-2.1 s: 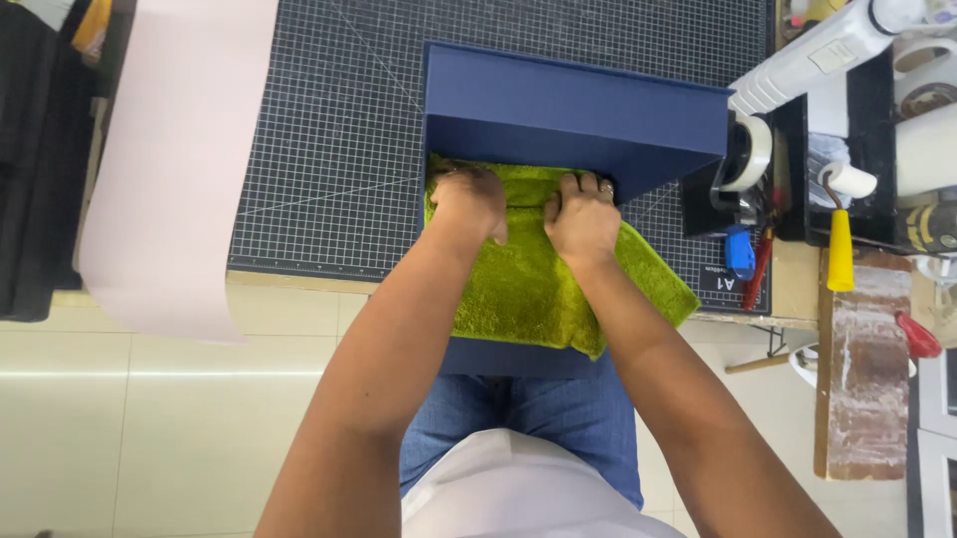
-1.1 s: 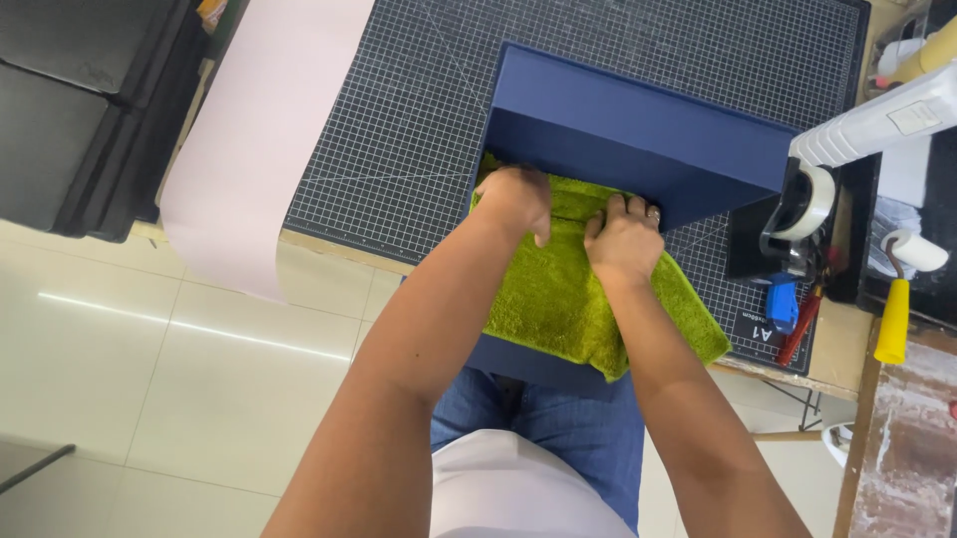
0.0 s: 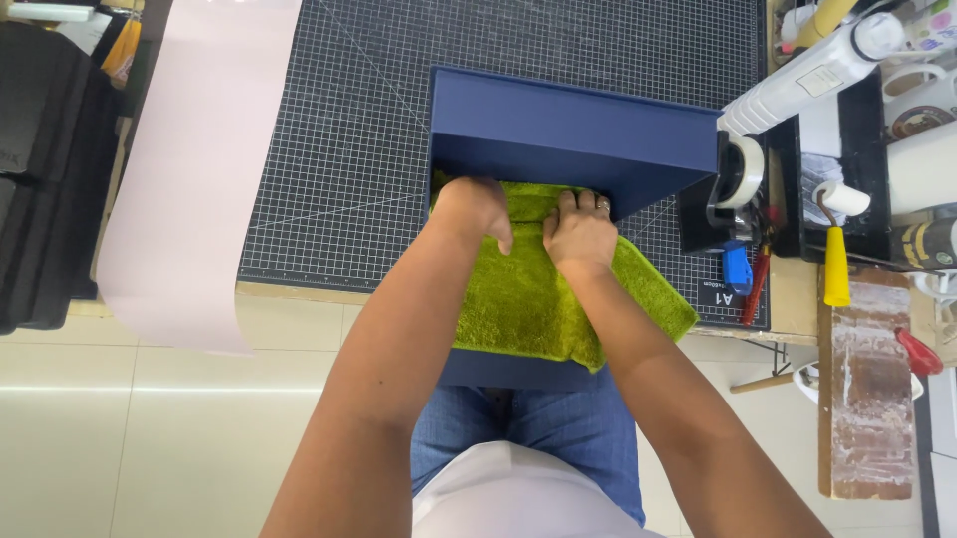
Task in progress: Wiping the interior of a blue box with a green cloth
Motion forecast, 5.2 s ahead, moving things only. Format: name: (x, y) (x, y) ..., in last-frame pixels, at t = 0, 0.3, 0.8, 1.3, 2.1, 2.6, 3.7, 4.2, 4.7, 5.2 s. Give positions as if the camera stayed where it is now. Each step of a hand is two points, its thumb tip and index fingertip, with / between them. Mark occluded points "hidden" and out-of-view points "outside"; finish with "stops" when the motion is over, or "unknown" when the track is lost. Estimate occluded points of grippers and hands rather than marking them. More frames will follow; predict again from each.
left hand: (506, 258)/(485, 219) (506, 260)/(483, 217) (511, 259)/(485, 215) (506, 258)/(484, 218) (506, 263)/(483, 213) (515, 262)/(483, 214) (523, 273)/(487, 219) (523, 270)/(491, 217) (533, 262)/(493, 213) (523, 261)/(487, 218)

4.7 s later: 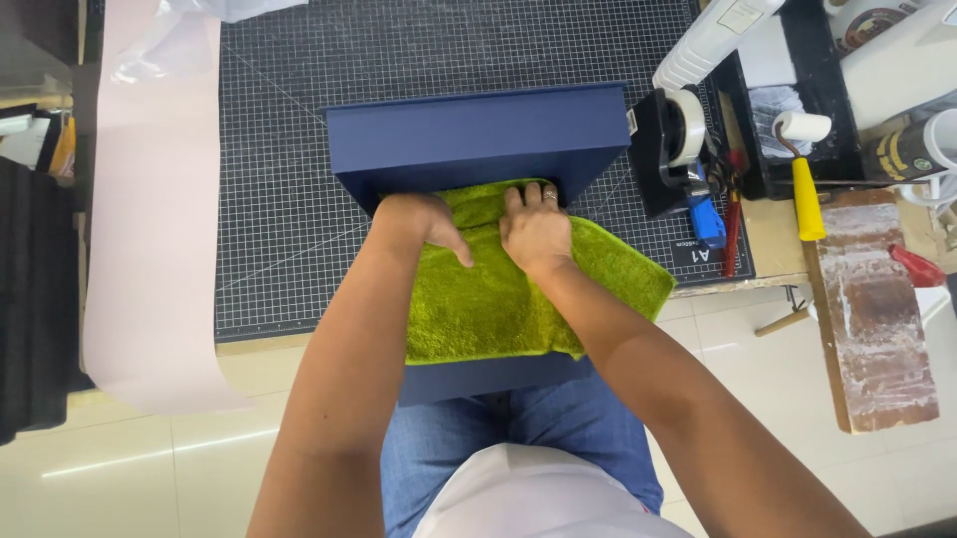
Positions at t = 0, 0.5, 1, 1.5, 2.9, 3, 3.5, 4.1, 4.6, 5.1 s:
left hand: (481, 272)/(438, 228) (472, 271)/(435, 234) (465, 273)/(435, 235) (462, 273)/(435, 234) (457, 278)/(437, 240) (456, 279)/(436, 242) (451, 281)/(434, 244) (449, 281)/(437, 245) (446, 284)/(433, 250) (446, 277)/(435, 245)

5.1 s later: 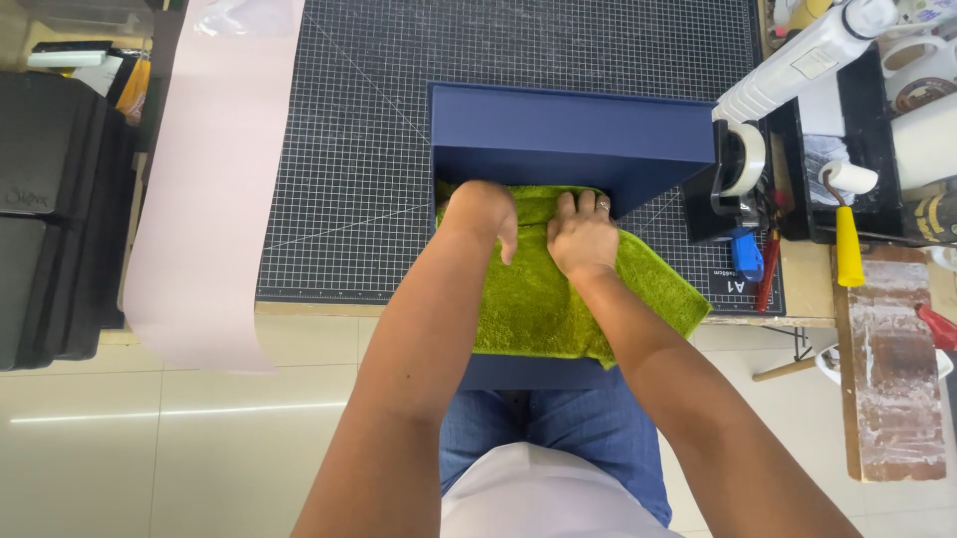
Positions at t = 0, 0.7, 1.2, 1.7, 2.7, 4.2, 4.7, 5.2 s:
left hand: (507, 262)/(495, 232) (516, 271)/(496, 227) (518, 271)/(494, 229) (513, 266)/(496, 231) (520, 260)/(499, 226) (503, 258)/(487, 229) (508, 268)/(479, 220) (511, 287)/(477, 224)

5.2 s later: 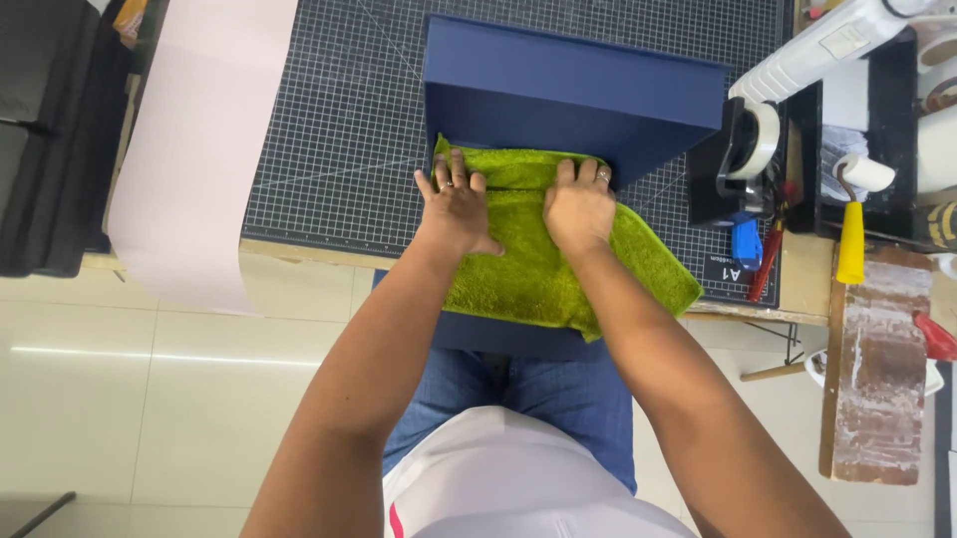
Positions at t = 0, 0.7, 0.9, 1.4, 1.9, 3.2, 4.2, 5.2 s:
left hand: (499, 251)/(471, 183) (508, 252)/(475, 175) (503, 247)/(475, 174) (497, 253)/(473, 175) (500, 251)/(474, 174) (551, 240)/(508, 184) (508, 224)/(479, 176) (497, 222)/(469, 180)
right hand: (555, 186)/(568, 166) (558, 188)/(568, 169) (561, 184)/(568, 175) (544, 182)/(554, 173) (514, 199)/(516, 193) (554, 198)/(568, 194) stops

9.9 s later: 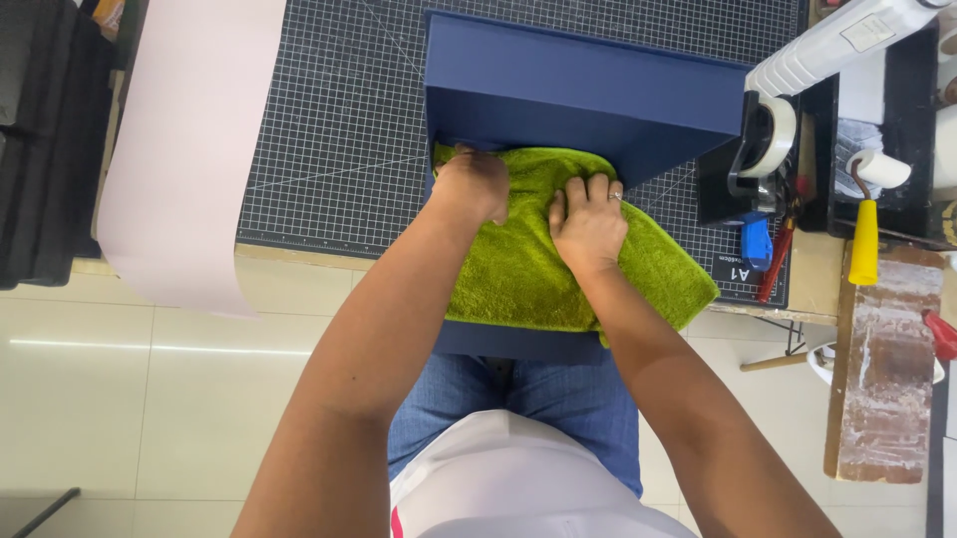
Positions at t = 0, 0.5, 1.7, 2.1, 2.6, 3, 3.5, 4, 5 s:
left hand: (497, 223)/(474, 167) (491, 221)/(474, 175) (494, 228)/(476, 181) (495, 232)/(473, 172) (495, 228)/(473, 164) (496, 223)/(483, 192) (522, 222)/(486, 173) (512, 228)/(496, 160) (500, 240)/(491, 165)
right hand: (558, 195)/(574, 188) (556, 195)/(573, 190) (560, 196)/(574, 189) (551, 185)/(573, 177) (512, 190)/(527, 168) (529, 189)/(550, 164) stops

